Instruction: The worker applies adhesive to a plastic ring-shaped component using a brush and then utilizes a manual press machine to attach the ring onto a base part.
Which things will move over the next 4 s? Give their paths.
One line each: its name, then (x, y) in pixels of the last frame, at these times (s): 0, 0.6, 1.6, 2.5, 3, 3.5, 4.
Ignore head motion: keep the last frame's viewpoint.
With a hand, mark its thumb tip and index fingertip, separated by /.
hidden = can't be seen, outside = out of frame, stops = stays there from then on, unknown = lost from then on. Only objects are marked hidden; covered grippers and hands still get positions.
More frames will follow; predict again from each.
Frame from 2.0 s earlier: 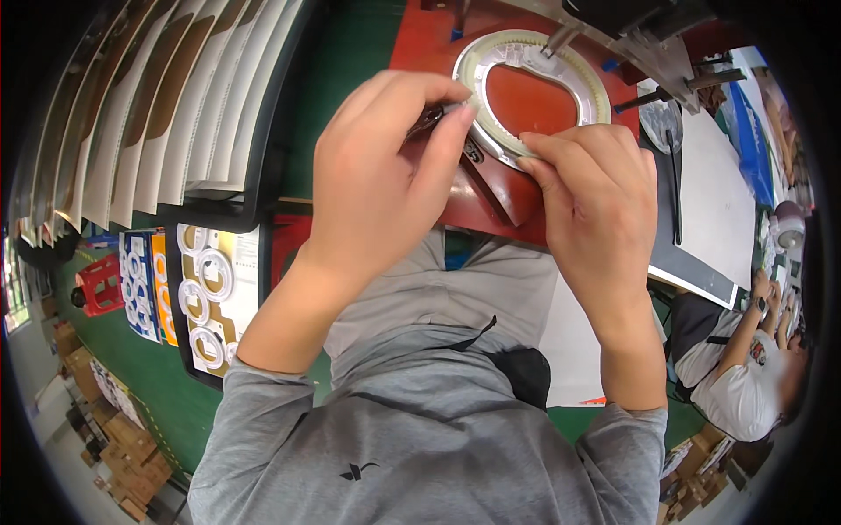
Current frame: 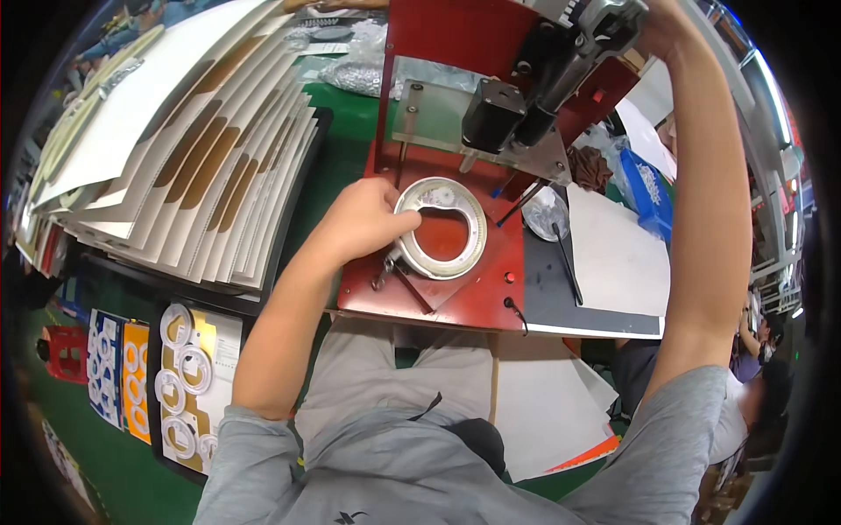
white plastic ring base: (440, 228) (466, 329) (639, 258) hidden hidden hidden hidden
translucent toothed ring with metal clasp: (442, 227) (468, 326) (637, 258) hidden hidden hidden hidden
white plastic ring base: (193, 369) (193, 369) (206, 375) (439, 228) stops
translucent toothed ring with metal clasp: hidden hidden hidden hidden hidden (66, 121) (293, 370)
press lever with red handle: (647, 16) hidden hidden hidden outside outside hidden
left hand: (412, 221)/(395, 217) (432, 376)/(431, 331) (223, 380)/(212, 379) (473, 275)/(483, 239) (224, 267)/(233, 233) (103, 109)/(89, 98) (320, 415)/(262, 416)
right hand: outside (507, 353)/(492, 324) (635, 283)/(638, 266) (505, 329)/(508, 303) (426, 322)/(437, 264) (399, 377)/(393, 360) (353, 440)/(336, 422)

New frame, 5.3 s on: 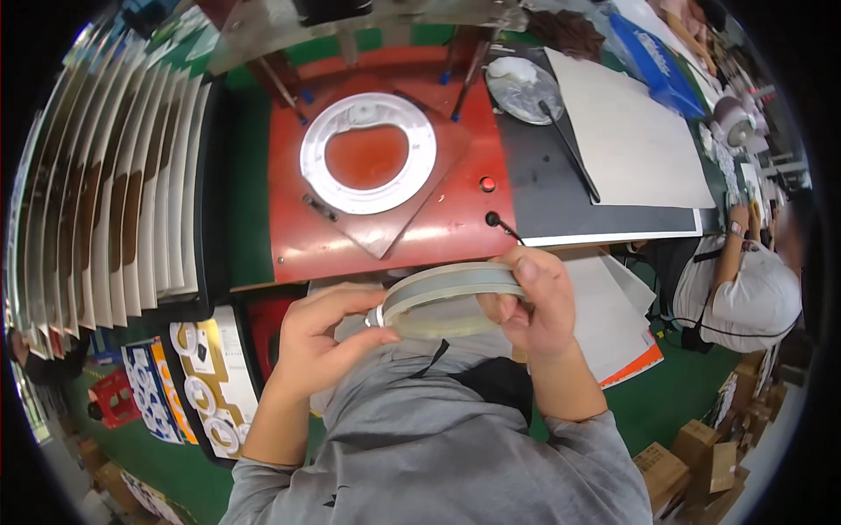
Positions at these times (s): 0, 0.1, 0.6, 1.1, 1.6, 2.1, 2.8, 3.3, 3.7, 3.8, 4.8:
translucent toothed ring with metal clasp: (457, 299) (452, 293) (402, 297) (409, 318) (445, 332) (418, 371) (422, 383) (381, 328) (330, 239) (366, 203) (373, 123)
black adhesive brush: (569, 151) (569, 151) (579, 121) (574, 105) (577, 218) (435, 279) (536, 384) (569, 150) stops
left hand: (389, 334)/(386, 300) (386, 330)/(386, 295) (349, 328)/(345, 295) (346, 327)/(348, 295) (336, 309)/(341, 266) (309, 335)/(308, 310) (363, 390)/(379, 388) (299, 337)/(300, 307) (263, 255)/(258, 231) (295, 227)/(282, 218) (339, 185)/(330, 153)
right hand: (525, 259)/(513, 300) (530, 240)/(516, 272) (580, 140)/(588, 143) (583, 114)/(584, 115) (597, 242)/(581, 224) (504, 292)/(486, 267) (582, 347)/(572, 334) (572, 160)/(577, 151) (457, 242)/(464, 230) (346, 293)/(350, 254) unknown

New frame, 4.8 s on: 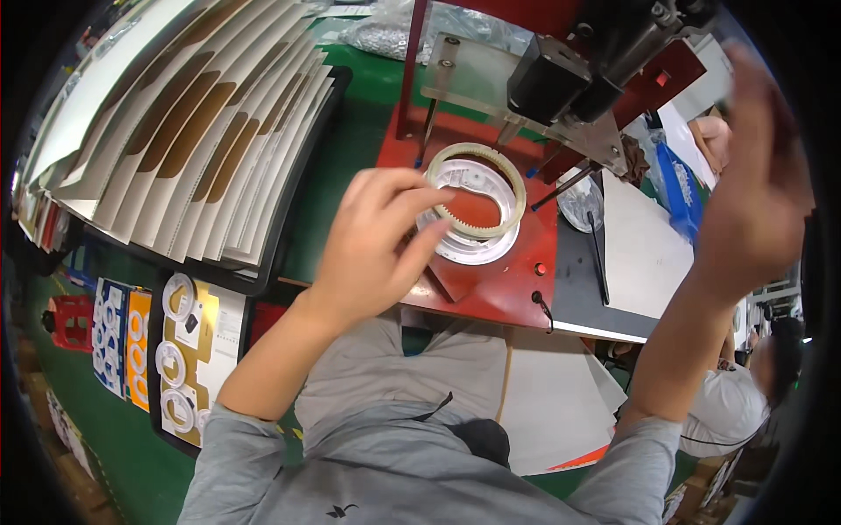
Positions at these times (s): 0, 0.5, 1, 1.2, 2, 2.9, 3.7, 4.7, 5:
translucent toothed ring with metal clasp: (474, 190) (472, 189) (472, 196) (471, 193) (467, 194) (462, 192) (470, 194) (468, 208) (471, 209)
press lever with red handle: hidden hidden hidden (720, 103) (742, 127) (742, 127) hidden hidden hidden
left hand: (441, 230)/(447, 202) (485, 237)/(476, 193) (499, 234)/(482, 189) (468, 234)/(458, 196) (357, 249)/(346, 208) (426, 252)/(430, 243) (413, 270)/(433, 246) (414, 237)/(412, 225) (425, 206)/(429, 186)

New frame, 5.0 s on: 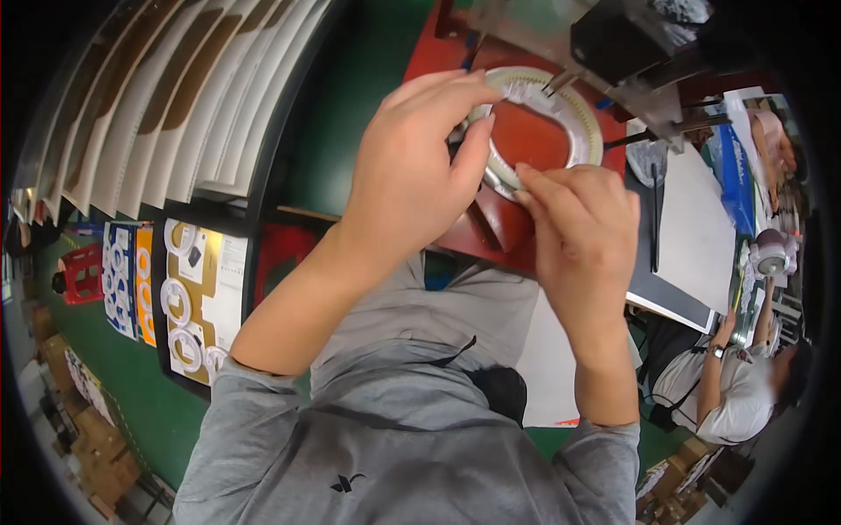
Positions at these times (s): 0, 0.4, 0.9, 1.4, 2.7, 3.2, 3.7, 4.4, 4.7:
white plastic ring base: (532, 135) (532, 135) (532, 135) (532, 135) (532, 178) (659, 230) (708, 248) hidden hidden
translucent toothed ring with metal clasp: (535, 131) (540, 134) (524, 132) (544, 98) (511, 165) (659, 228) (708, 248) hidden hidden
white plastic ring base: (180, 236) (180, 236) (180, 236) (180, 236) (180, 236) (180, 236) (186, 218) (301, 327) (562, 178)
left hand: (482, 119)/(491, 94) (488, 99)/(506, 84) (479, 109)/(493, 96) (497, 84)/(500, 77) (481, 188)/(471, 166) (501, 313)/(505, 283) (203, 232)/(182, 226) (232, 307)/(246, 284) (514, 232)/(549, 189)
right hand: (534, 200)/(531, 173) (569, 170)/(572, 128) (533, 132)/(567, 90) (534, 100)/(567, 76) unknown

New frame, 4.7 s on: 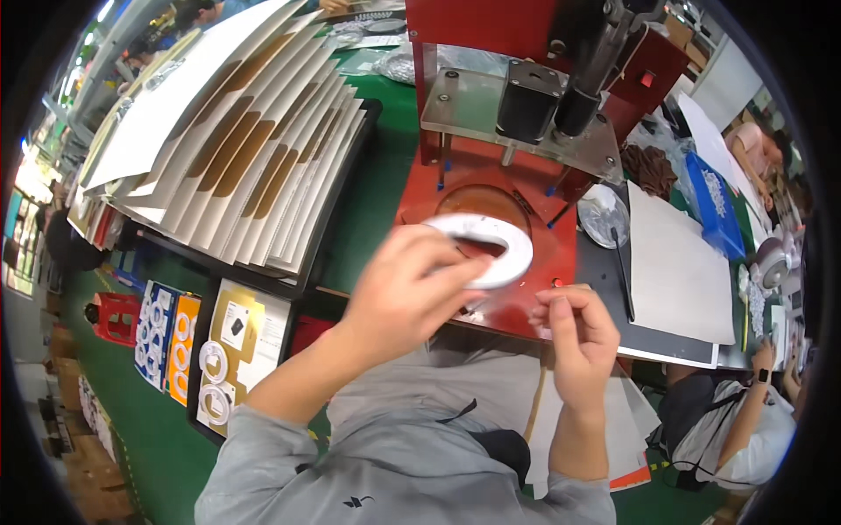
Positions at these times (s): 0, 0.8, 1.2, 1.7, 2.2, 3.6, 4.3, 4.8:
white plastic ring base: (476, 251) (491, 232) stops
translucent toothed ring with metal clasp: hidden (140, 67) (190, 48) (230, 114) (468, 345) (490, 326) (485, 363) (516, 368)
black adhesive brush: (623, 274) (623, 274) (623, 274) (623, 274) (623, 274) (636, 224) (631, 272) (581, 338)
left hand: (472, 298)/(486, 263) (112, 105)/(103, 73) (160, 66)/(162, 67) (174, 83)/(181, 37) (407, 335)/(419, 304) (439, 328)/(450, 304) (431, 330)/(449, 303) (449, 329)/(475, 304)
right hand: (554, 302)/(543, 298) (470, 369)/(470, 331) (429, 390)/(424, 377) (438, 376)/(443, 320) (486, 356)/(492, 337) (634, 223)/(636, 224) (646, 295)/(637, 295) (601, 363)/(604, 341)

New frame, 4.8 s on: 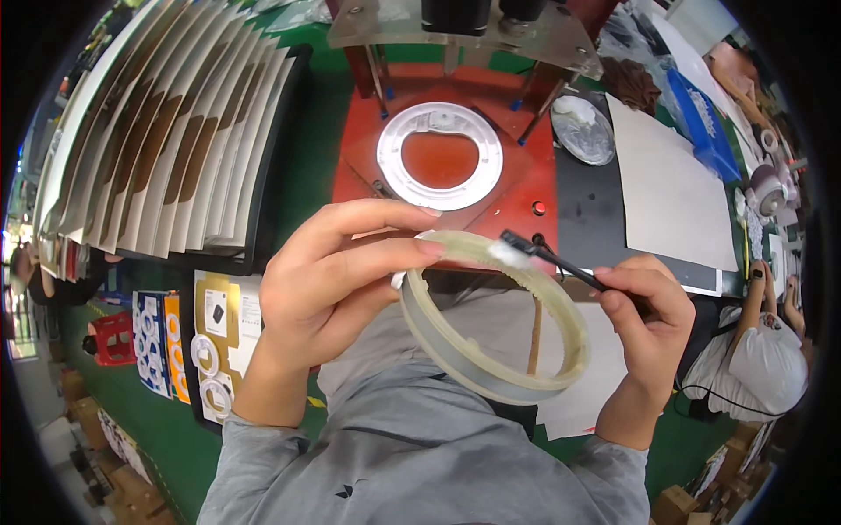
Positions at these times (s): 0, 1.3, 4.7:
translucent toothed ring with metal clasp: (494, 316) (438, 336) (429, 121)
black adhesive brush: (572, 269) (639, 175) (599, 178)
left hand: (404, 280)/(426, 245) (346, 313)/(353, 286) (465, 151)/(438, 123)
right hand: (599, 297)/(599, 271) (654, 206)/(648, 195) (648, 47)/(657, 30)

